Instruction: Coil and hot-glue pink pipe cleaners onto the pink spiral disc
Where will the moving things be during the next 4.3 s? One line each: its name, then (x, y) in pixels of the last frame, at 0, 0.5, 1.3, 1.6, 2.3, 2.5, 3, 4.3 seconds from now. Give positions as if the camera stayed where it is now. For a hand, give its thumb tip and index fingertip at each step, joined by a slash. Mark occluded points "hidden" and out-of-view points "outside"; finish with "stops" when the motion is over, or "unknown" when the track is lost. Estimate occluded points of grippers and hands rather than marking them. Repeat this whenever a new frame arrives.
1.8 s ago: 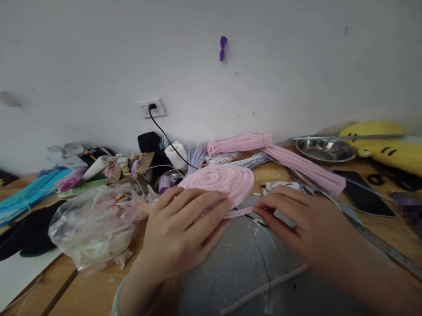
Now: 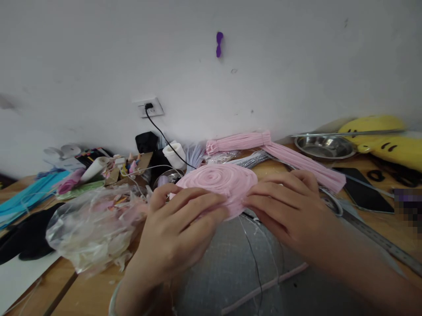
left hand: (211, 210)/(226, 214) (211, 206)/(224, 211) (214, 214)/(229, 212) (220, 222)/(225, 209) (217, 219)/(231, 221) (216, 220)/(231, 228) (219, 219)/(231, 228) (220, 228)/(231, 229)
right hand: (252, 205)/(244, 204) (252, 207)/(245, 207) (255, 209)/(247, 207) (255, 211)/(247, 207) (257, 212)/(249, 207) (257, 215)/(248, 213) (255, 214)/(247, 209) (267, 220)/(261, 221)

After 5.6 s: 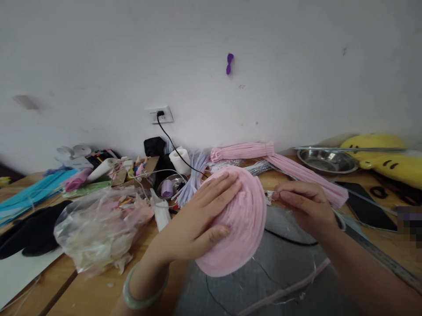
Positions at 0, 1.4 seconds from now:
pink spiral disc on wire frame: (229, 220) (245, 233)
left hand: (231, 234)/(243, 185) (256, 257)/(261, 202)
right hand: (276, 192)/(273, 196) (250, 220)/(213, 218)

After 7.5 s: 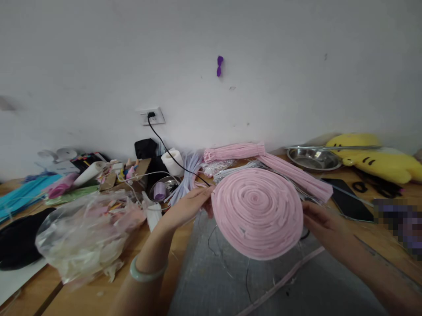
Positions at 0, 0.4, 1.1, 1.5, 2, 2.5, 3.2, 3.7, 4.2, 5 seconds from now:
pink spiral disc on wire frame: (257, 212) (259, 208) (262, 215) (261, 214) (260, 215) (255, 217) (214, 213) (217, 217) stops
left hand: (216, 187)/(218, 204) (220, 192)/(217, 200) (222, 199)/(218, 201) (216, 189)/(216, 197) (219, 192)/(212, 200) (219, 186)/(211, 199) (182, 175)/(186, 177) (236, 215)/(253, 198) (237, 216)/(247, 196) (249, 224)/(244, 192)
right hand: (294, 210)/(290, 213) (299, 196)/(297, 195) (297, 199)/(287, 203) (298, 201)/(288, 203) (298, 203)/(289, 209) (293, 207)/(285, 212) (263, 249)/(256, 247) (233, 253)/(226, 261) (229, 247)/(227, 273) (251, 219)/(252, 230)

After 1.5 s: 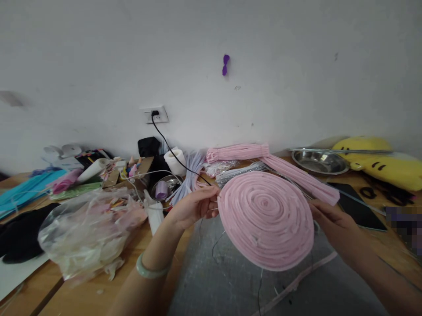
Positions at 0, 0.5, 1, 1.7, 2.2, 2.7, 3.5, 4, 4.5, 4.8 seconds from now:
pink spiral disc on wire frame: (265, 219) (265, 220) (258, 221) (216, 213) (218, 212) (218, 211) (214, 214) stops
left hand: (220, 190)/(219, 199) (223, 195)/(215, 202) (223, 188)/(214, 200) (185, 175)/(189, 178) (240, 220)/(257, 202) (241, 220)/(251, 199) (253, 228)/(248, 194) stops
right hand: (305, 206)/(293, 208) (305, 209)/(295, 214) (299, 212)/(290, 217) (267, 255)/(259, 253) (236, 260)/(229, 267) (233, 253)/(230, 280) (257, 224)/(256, 236) (258, 231)/(256, 234) (262, 226)/(255, 229) (272, 240)/(266, 234)

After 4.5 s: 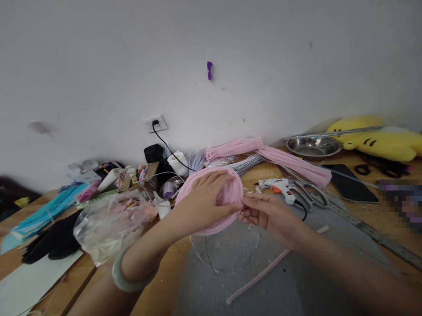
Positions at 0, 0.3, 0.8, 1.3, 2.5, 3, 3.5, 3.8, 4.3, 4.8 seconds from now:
bunch of embroidered flower charms: hidden hidden hidden hidden hidden hidden hidden outside outside (408, 220)
left hand: (238, 205)/(235, 178) (238, 206)/(235, 178) (222, 187)/(228, 181) (275, 215)/(280, 209) (273, 236)/(285, 226) unknown
right hand: (241, 198)/(240, 204) (255, 212)/(251, 208) (267, 213)/(264, 206) (280, 215)/(283, 208) (299, 247)/(281, 214) (325, 287)/(292, 240) unknown

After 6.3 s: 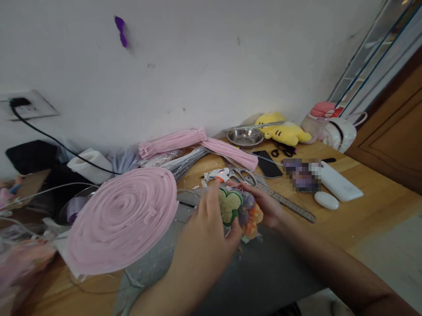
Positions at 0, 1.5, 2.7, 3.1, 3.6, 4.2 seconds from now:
bunch of embroidered flower charms: (237, 212) (238, 205) (255, 194) (264, 193) (288, 193) (307, 209)
left hand: (229, 216)/(218, 180) (244, 220)/(237, 200) (249, 224)/(216, 184) (257, 215)/(259, 222) (266, 232)/(255, 205) unknown
right hand: (237, 183)/(226, 186) (241, 180)/(228, 178) (254, 166)/(239, 164) (266, 161)/(247, 162) (288, 162)/(273, 162) (414, 189)/(367, 179)

